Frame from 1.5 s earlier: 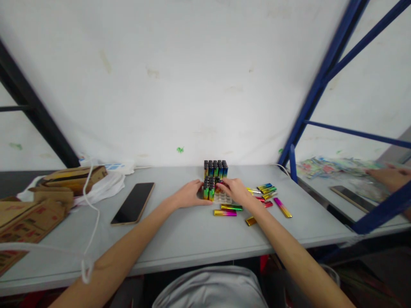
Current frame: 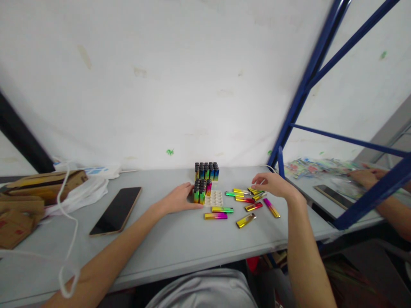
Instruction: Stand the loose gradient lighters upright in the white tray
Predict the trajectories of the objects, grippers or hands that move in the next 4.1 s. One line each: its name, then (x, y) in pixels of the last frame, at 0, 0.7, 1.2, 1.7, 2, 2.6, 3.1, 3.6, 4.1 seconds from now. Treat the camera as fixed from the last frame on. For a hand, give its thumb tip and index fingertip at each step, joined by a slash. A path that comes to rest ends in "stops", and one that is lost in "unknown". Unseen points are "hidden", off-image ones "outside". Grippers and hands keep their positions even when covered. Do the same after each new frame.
red-gold gradient lighter: (254, 207) (252, 196) (230, 175) (223, 181) (218, 185) (221, 182) (213, 188) (210, 191) (209, 191)
right hand: (252, 187)/(253, 187) (249, 200)/(252, 200) (228, 174)/(229, 176) unknown

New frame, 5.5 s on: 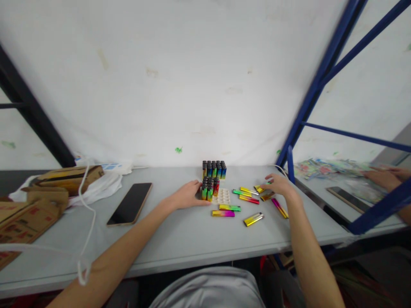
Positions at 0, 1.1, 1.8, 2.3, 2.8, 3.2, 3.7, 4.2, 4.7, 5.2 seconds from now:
green-gold gradient lighter: (266, 187) (231, 178) (234, 176) (234, 179) (225, 189) (217, 191) stops
blue-gold gradient lighter: (260, 187) (260, 187) (260, 187) (260, 187) (260, 187) (260, 187) (260, 187) (260, 187) (258, 180) (233, 173)
right hand: (261, 186)/(265, 180) (227, 173)/(224, 171) (225, 171)/(228, 181) (228, 179)/(236, 185) (218, 183)/(219, 185) (215, 190)/(215, 190) (217, 194)/(224, 195) (263, 184)/(258, 181) (257, 184)/(256, 181) (231, 171)/(228, 173)

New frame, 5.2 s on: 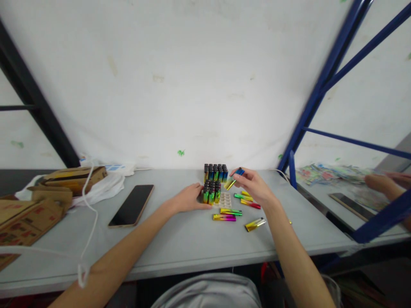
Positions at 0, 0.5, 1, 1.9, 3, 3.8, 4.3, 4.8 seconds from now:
blue-gold gradient lighter: (235, 178) (231, 178) (233, 182) (218, 196) (217, 196) stops
green-gold gradient lighter: (231, 211) (231, 211) (231, 211) (231, 211) (231, 211) (230, 211) (228, 192) (229, 182)
right hand: (232, 175)/(230, 177) (227, 170)/(227, 179) (225, 180)/(233, 188) (216, 194)/(219, 195) (215, 197)/(223, 201) (240, 216)/(237, 212) (231, 184)/(229, 182) (224, 171)/(221, 177)

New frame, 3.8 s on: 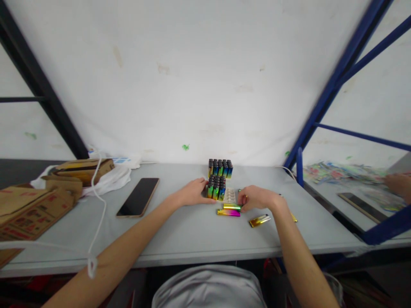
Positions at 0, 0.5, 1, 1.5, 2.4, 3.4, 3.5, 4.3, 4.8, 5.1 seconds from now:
green-gold gradient lighter: (234, 206) (233, 187) (235, 177) (234, 179) (227, 180) (225, 180) (224, 180) (224, 180) hidden hidden
magenta-gold gradient lighter: (229, 212) (229, 212) (229, 212) (229, 212) (229, 212) (229, 212) (229, 212) (228, 207) (227, 183) (231, 182)
right hand: (244, 211)/(241, 208) (237, 179)/(234, 177) (230, 166)/(227, 171) (225, 178)/(233, 185) (225, 179)/(228, 184) (227, 186)/(228, 187) (227, 189)/(229, 191) (225, 207)/(223, 203) (222, 186)/(226, 186) (225, 177)/(227, 188)

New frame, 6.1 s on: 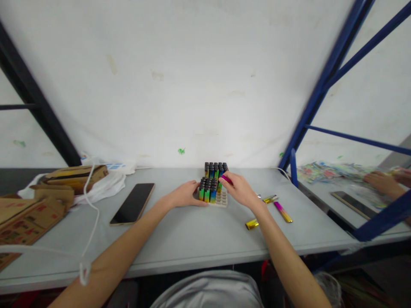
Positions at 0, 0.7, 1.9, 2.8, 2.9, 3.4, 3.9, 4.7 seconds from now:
magenta-gold gradient lighter: (227, 181) (220, 190) (219, 188) (219, 188) (219, 188) (219, 188) (219, 188) hidden
silver-gold gradient lighter: hidden hidden (248, 191) (251, 171) (245, 173) (234, 175) (233, 178) (219, 194)
right hand: (220, 179)/(222, 184) (220, 186)/(222, 193) (250, 196)/(248, 191) (250, 163)/(246, 164) (244, 165)/(240, 167) (225, 172)/(235, 184) (227, 177)/(234, 186) (216, 187)/(222, 195)

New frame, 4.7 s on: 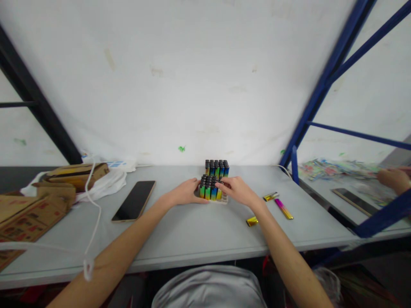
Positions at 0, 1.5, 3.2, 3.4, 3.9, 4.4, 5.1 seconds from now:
magenta-gold gradient lighter: (284, 209) hidden (263, 186) (261, 179) (235, 180) (230, 185) (224, 192)
gold metallic lighter: (254, 221) (255, 218) (246, 198) (246, 198) hidden hidden hidden
right hand: (216, 184)/(223, 192) (256, 213)/(256, 188) (255, 184)/(258, 188) (254, 174)/(255, 178) (231, 166)/(234, 185) unknown

